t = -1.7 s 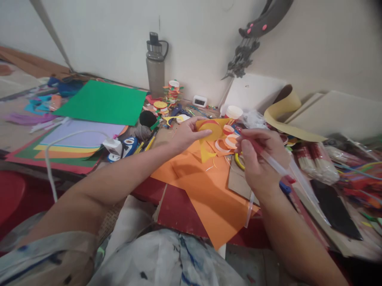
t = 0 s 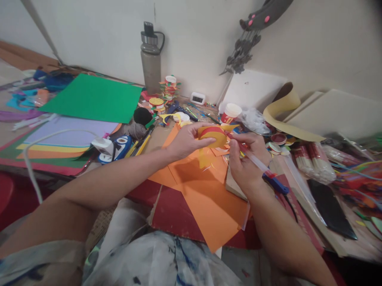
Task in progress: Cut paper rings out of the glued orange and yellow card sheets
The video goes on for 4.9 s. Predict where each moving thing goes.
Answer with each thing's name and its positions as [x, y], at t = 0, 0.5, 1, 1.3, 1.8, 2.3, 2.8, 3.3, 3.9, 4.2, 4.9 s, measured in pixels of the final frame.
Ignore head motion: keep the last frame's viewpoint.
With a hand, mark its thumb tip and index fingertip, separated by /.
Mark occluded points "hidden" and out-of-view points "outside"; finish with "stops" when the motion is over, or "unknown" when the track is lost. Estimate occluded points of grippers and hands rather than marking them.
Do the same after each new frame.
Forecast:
yellow card sheet with cutouts: [210, 149] [215, 141] [217, 137] [216, 134] [214, 131] [211, 131] [210, 130] [210, 131] [207, 130] [216, 137] [222, 140]
red paper ring with yellow disc: [213, 137] [212, 133] [212, 132] [211, 131] [210, 129] [208, 128] [207, 127] [208, 127] [207, 125] [213, 133] [214, 138]
red and white pen: [251, 156] [252, 157] [249, 158] [246, 157] [242, 159] [236, 161] [232, 161] [225, 163] [260, 165] [259, 160] [254, 160]
left hand: [222, 144]/[218, 131] [220, 138]/[216, 126] [220, 132]/[215, 126] [219, 132]/[214, 125] [216, 129]/[210, 124] [211, 125]/[207, 123] [210, 123]/[207, 122] [210, 124]/[205, 121] [215, 127]/[211, 119] [214, 139]/[220, 129] [215, 145]/[225, 135]
right hand: [231, 142]/[230, 138] [233, 142]/[230, 139] [228, 141]/[227, 138] [227, 142]/[225, 140] [226, 142]/[223, 142] [222, 143]/[220, 144] [218, 145]/[215, 147] [212, 148]/[209, 149] [234, 149]/[234, 145] [235, 143]/[234, 140] [231, 144]/[229, 140]

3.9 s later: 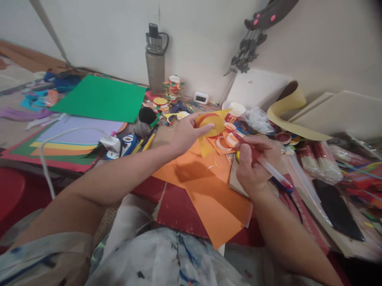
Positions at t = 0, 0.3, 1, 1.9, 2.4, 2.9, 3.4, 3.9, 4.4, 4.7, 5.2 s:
yellow card sheet with cutouts: [211, 129] [220, 136] [226, 139] [225, 143] [212, 130] [214, 131] [217, 134] [221, 134] [229, 130] [233, 139] [224, 120]
red paper ring with yellow disc: [211, 124] [217, 132] [218, 136] [219, 138] [208, 123] [213, 126] [215, 129] [218, 131] [220, 131] [223, 145] [216, 128]
red and white pen: [264, 163] [263, 157] [258, 157] [260, 157] [262, 142] [245, 140] [244, 143] [248, 144] [250, 146] [254, 151] [257, 152]
left hand: [219, 126]/[215, 117] [218, 138]/[224, 127] [219, 143]/[228, 133] [218, 145]/[229, 134] [213, 119]/[210, 119] [216, 122]/[211, 122] [221, 126]/[215, 126] [228, 138]/[222, 125] [232, 143]/[215, 130] [232, 154]/[220, 142] [222, 135]/[213, 129]
right hand: [238, 147]/[238, 142] [239, 141]/[238, 138] [235, 141]/[233, 138] [236, 141]/[235, 140] [248, 127]/[244, 125] [228, 130]/[226, 131] [218, 134]/[225, 133] [219, 141]/[231, 129] [221, 139]/[234, 128] [223, 140]/[239, 128] [246, 134]/[240, 131]

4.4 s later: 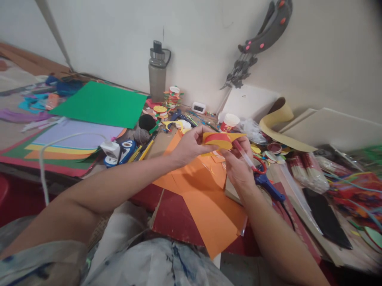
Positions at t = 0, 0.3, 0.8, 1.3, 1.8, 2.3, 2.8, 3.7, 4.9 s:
yellow card sheet with cutouts: [226, 140] [229, 148] [221, 131] [212, 132] [216, 135] [216, 136] [214, 137] stops
red paper ring with yellow disc: [217, 140] [220, 153] [214, 137] [212, 135] [214, 140] [213, 141] stops
red and white pen: [245, 155] [248, 159] [251, 161] [250, 170] [249, 165] [246, 165] [245, 168] [244, 171] [243, 172]
left hand: [228, 152]/[212, 139] [228, 162]/[217, 151] [219, 144]/[211, 138] [210, 143]/[208, 135] [207, 145]/[215, 139] [206, 146]/[217, 139] stops
right hand: [218, 148]/[230, 137] [220, 149]/[234, 138] [241, 144]/[236, 140] [236, 149]/[234, 146] [234, 145]/[233, 145] [230, 146]/[230, 145] [228, 148]/[229, 147] [226, 150]/[227, 148] [226, 150]/[226, 149]

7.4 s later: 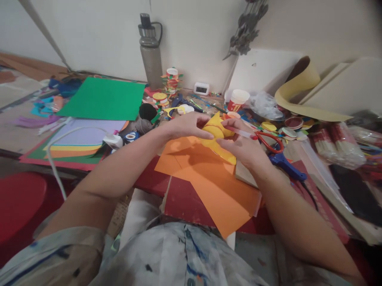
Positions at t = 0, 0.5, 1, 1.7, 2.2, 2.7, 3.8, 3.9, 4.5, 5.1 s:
yellow card sheet with cutouts: [216, 137] [221, 122] [223, 113] [221, 110] [220, 111] [220, 112] [221, 113] [221, 113] [220, 113] [217, 111]
red paper ring with yellow disc: [213, 132] [207, 119] [208, 115] [211, 116] [212, 116] [213, 116] [212, 114] [212, 115] [213, 115] [208, 112]
red and white pen: [241, 133] [286, 145] [248, 146] [245, 148] [244, 148] [242, 148] [231, 150] [231, 150] [227, 152] [225, 154]
left hand: [216, 140]/[215, 133] [213, 115]/[209, 115] [211, 109]/[209, 108] [215, 115]/[210, 113] [215, 114]/[210, 113] [216, 115]/[210, 114] [216, 110]/[209, 111] [215, 110]/[209, 111] [217, 111]/[209, 113] [211, 106]/[207, 109]
right hand: [215, 139]/[221, 127] [275, 115]/[264, 109] [228, 128]/[228, 127] [224, 133]/[225, 128] [225, 132]/[225, 129] [225, 133]/[224, 129] [220, 136]/[218, 135] [218, 136]/[217, 135] [216, 139]/[215, 138] [214, 139]/[214, 137]

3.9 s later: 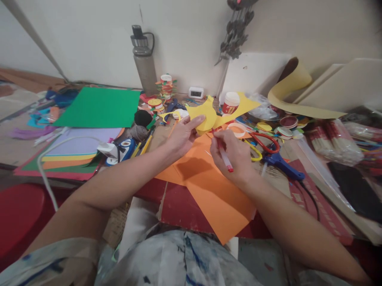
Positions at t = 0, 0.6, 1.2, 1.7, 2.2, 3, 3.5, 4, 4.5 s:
yellow card sheet with cutouts: [214, 117] [214, 117] [210, 115] [213, 117] [210, 115] [203, 117] [195, 110] [192, 112] [192, 115]
red paper ring with yellow disc: [204, 119] [205, 120] [201, 116] [204, 119] [201, 117] [211, 132] [192, 156] stops
red and white pen: [224, 154] [220, 156] [219, 158] [217, 156] [234, 154] [222, 144] [214, 155] [208, 155] [208, 155]
left hand: [208, 114]/[202, 116] [210, 115]/[203, 117] [204, 111]/[201, 113] [208, 113]/[204, 115] [205, 112]/[201, 113] [198, 108]/[198, 114] [177, 103]/[179, 105] [181, 108]/[179, 105] [186, 110]/[183, 105]
right hand: [213, 140]/[212, 139] [210, 142]/[209, 142] [209, 143]/[209, 140] [206, 142]/[206, 141] [220, 136]/[216, 133] [209, 140]/[218, 118] [208, 162]/[203, 135] [219, 154]/[203, 139] [217, 130]/[211, 128]

